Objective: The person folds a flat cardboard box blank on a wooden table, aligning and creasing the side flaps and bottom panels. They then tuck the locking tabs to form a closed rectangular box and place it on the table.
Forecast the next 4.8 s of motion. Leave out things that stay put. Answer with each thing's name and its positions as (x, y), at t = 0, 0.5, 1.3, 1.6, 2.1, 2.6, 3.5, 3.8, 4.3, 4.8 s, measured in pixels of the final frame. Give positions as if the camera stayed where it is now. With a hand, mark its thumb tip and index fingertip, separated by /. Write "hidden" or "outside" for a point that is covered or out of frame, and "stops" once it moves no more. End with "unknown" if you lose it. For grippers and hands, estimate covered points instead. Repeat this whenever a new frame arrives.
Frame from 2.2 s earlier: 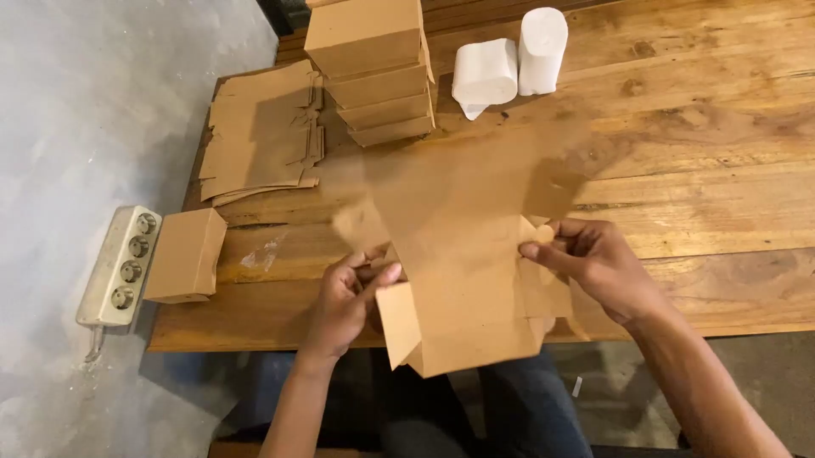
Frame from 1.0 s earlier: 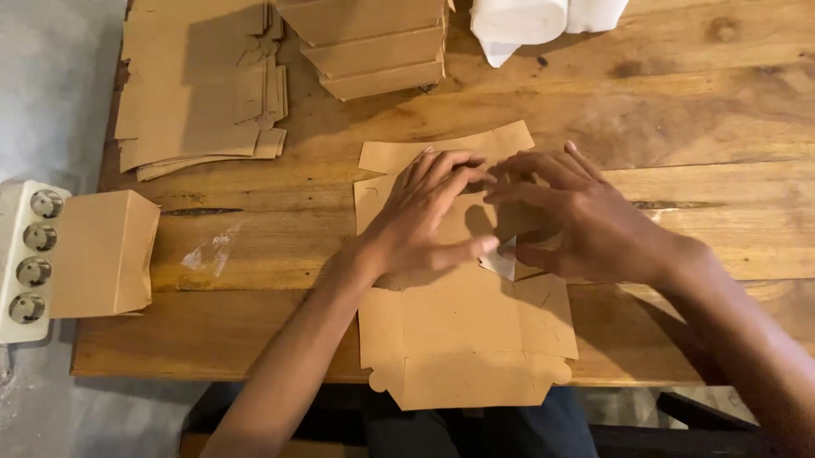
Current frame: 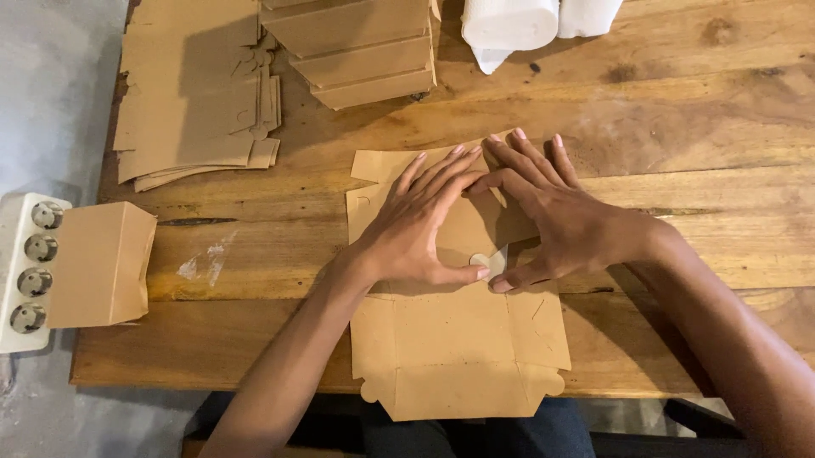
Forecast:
left hand: (489, 272)/(487, 166) (488, 275)/(491, 176) (489, 276)/(489, 171) (486, 282)/(479, 178) (398, 320)/(355, 286) (381, 326)/(362, 289) (393, 281)/(385, 247) (391, 263)/(383, 237) (398, 291)/(397, 231) (384, 262)/(387, 227)
right hand: (498, 297)/(470, 197) (504, 252)/(473, 201) (496, 298)/(476, 182) (501, 267)/(472, 193) (509, 253)/(477, 193) (495, 279)/(435, 247) (474, 283)/(420, 271) (476, 279)/(405, 266) (468, 279)/(400, 267) (470, 278)/(400, 274)

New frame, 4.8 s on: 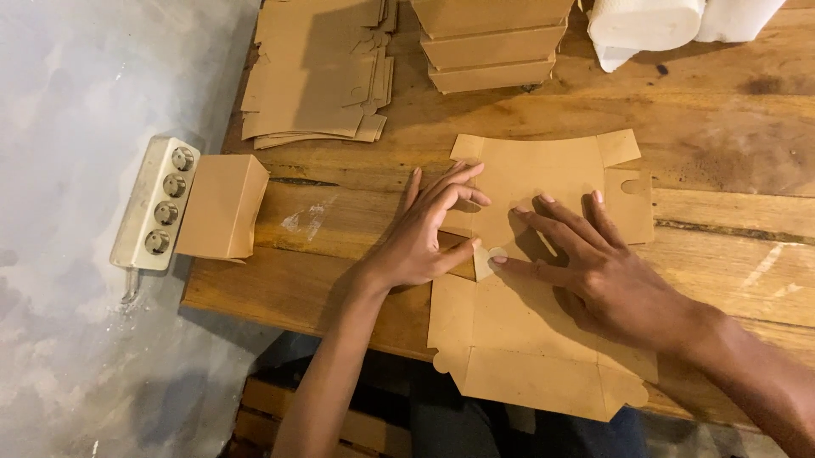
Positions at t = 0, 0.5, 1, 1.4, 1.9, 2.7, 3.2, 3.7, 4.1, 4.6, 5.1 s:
flat brown cardboard box blank: (537, 270) (537, 270) (538, 270) (537, 269) (536, 272) (530, 286) (520, 273) (527, 259) (529, 257) (523, 257) (522, 257)
left hand: (476, 243)/(485, 211) (485, 280)/(490, 216) (475, 249)/(486, 216) (484, 270)/(490, 222) (462, 267)/(479, 267) (453, 285)/(437, 231) (539, 239)/(522, 173) (578, 150)/(547, 162) (564, 202)/(568, 164) stops
right hand: (560, 273)/(495, 256) (558, 275)/(496, 257) (559, 279)/(496, 257) (558, 277)/(504, 256) (629, 263)/(602, 260) (641, 291)/(631, 264) (631, 228)/(644, 193) (628, 178)/(608, 175) (584, 224)/(587, 165) (573, 215)/(583, 115) (578, 181)/(589, 114)

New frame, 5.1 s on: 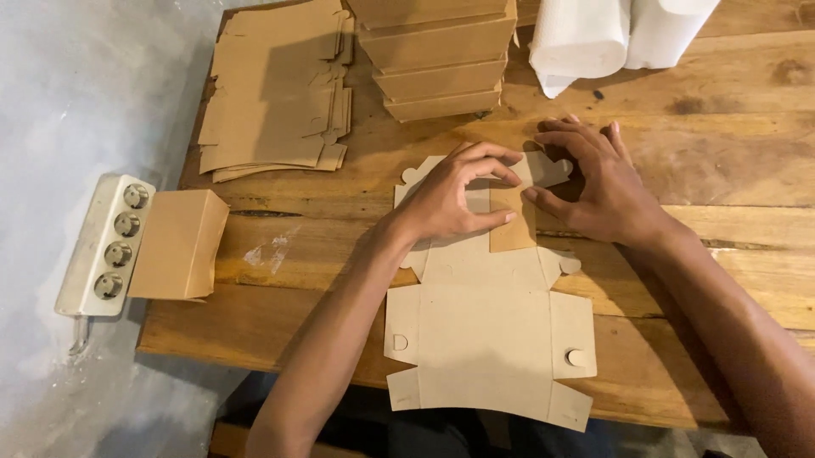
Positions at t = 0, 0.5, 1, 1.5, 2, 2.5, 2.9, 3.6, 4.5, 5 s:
left hand: (512, 226)/(518, 190) (511, 221)/(519, 192) (507, 216)/(519, 191) (507, 215)/(518, 190) (471, 190)/(481, 171) (405, 236)/(390, 194) (411, 197)/(402, 182) (437, 198)/(427, 180) (436, 193)/(427, 172) (432, 237)/(431, 174)
right hand: (530, 201)/(533, 138) (524, 258)/(530, 144) (521, 218)/(532, 138) (522, 211)/(532, 138) (532, 249)/(519, 151) (529, 206)/(517, 174) (530, 214)/(518, 170) (509, 235)/(462, 208) stops

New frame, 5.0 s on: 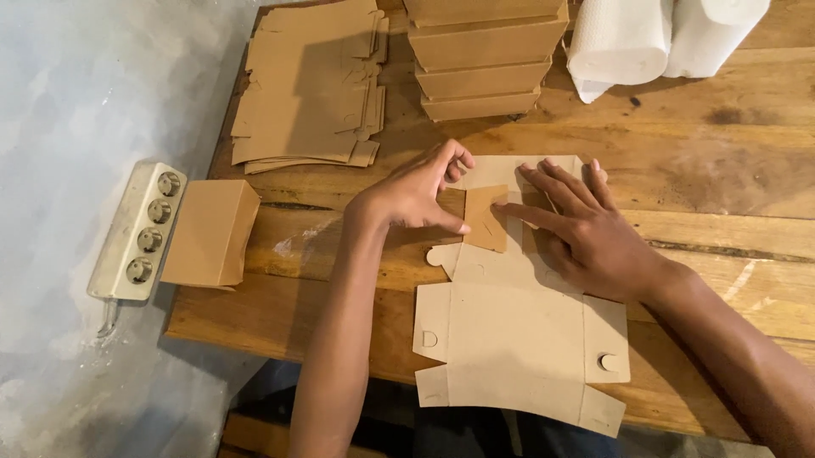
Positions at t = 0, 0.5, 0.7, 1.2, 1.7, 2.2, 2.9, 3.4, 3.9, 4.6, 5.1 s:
flat brown cardboard box blank: (516, 282) (516, 283) (516, 284) (516, 283) (516, 283) (516, 283) (508, 286) (576, 292) (546, 311) (541, 309) (548, 308)
left hand: (462, 236)/(465, 174) (464, 220)/(464, 170) (470, 196)/(463, 172) (467, 227)/(465, 178) (469, 191)/(464, 174) (465, 234)/(472, 182) (471, 203)/(467, 175) (383, 113)/(401, 199) (487, 171)/(459, 173) (547, 216)/(540, 198) (555, 231)/(545, 198)
right hand: (540, 232)/(498, 208) (542, 233)/(500, 207) (544, 231)/(499, 207) (544, 230)/(501, 206) (542, 230)/(500, 207) (543, 225)/(514, 192) (470, 228)/(491, 208) (655, 165)/(624, 216) (627, 243)/(655, 276) (587, 228)/(597, 197) (586, 268)/(592, 195)

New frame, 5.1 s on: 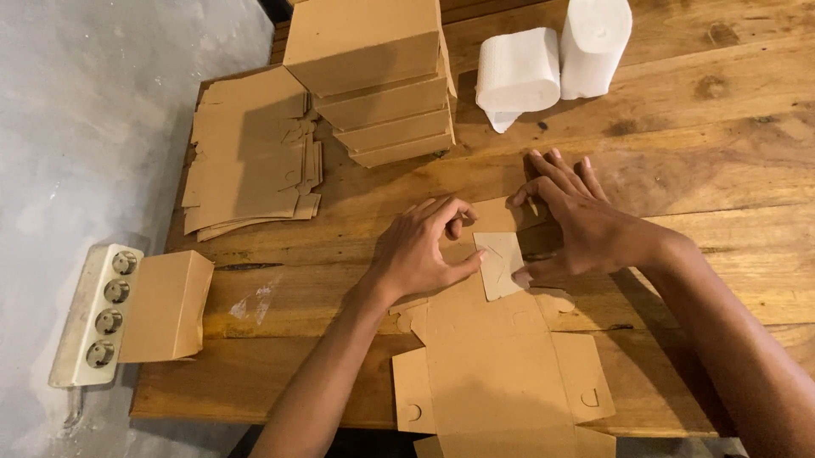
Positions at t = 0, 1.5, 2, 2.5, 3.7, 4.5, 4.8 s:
flat brown cardboard box blank: (490, 331) (491, 332) (492, 327) (507, 298) (480, 327) stops
right hand: (520, 286)/(515, 217) (519, 264)/(495, 220) (522, 281)/(495, 216) (526, 249)/(502, 209) (479, 272)/(441, 237) (483, 274)/(443, 244) (483, 277)/(447, 246)

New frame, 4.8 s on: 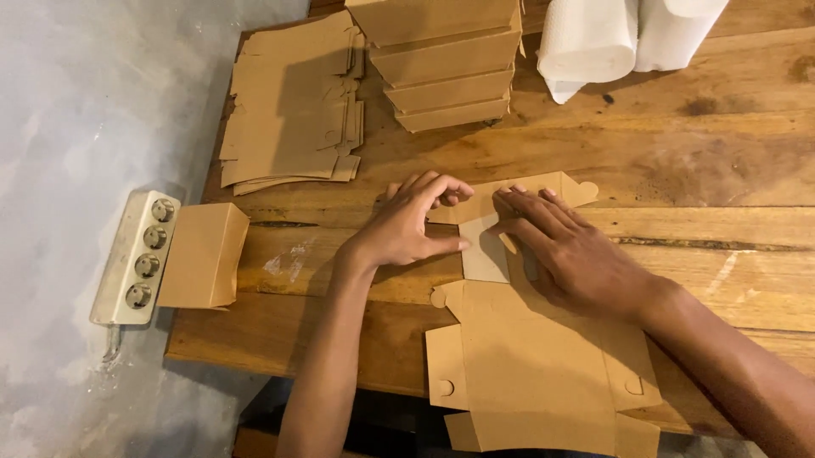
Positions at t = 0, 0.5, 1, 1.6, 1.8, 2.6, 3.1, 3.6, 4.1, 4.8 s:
flat brown cardboard box blank: (531, 313) (532, 315) (533, 316) (534, 316) (533, 315) (532, 317) (531, 316) (535, 317) (533, 321) (501, 318)
left hand: (468, 246)/(470, 203) (469, 270)/(470, 202) (466, 232)/(461, 200) (471, 276)/(470, 201) (469, 257)/(466, 202) (469, 276)/(470, 205) (465, 232)/(463, 206) (469, 260)/(468, 204) (466, 245)/(466, 208) (447, 266)/(438, 232)
right hand: (530, 261)/(497, 224) (529, 260)/(494, 230) (530, 258)/(497, 227) (533, 255)/(496, 229) (532, 257)/(495, 229) (531, 255)/(494, 230) (530, 254)/(498, 228) (555, 248)/(508, 227) (582, 220)/(546, 221) (571, 271)/(554, 268)

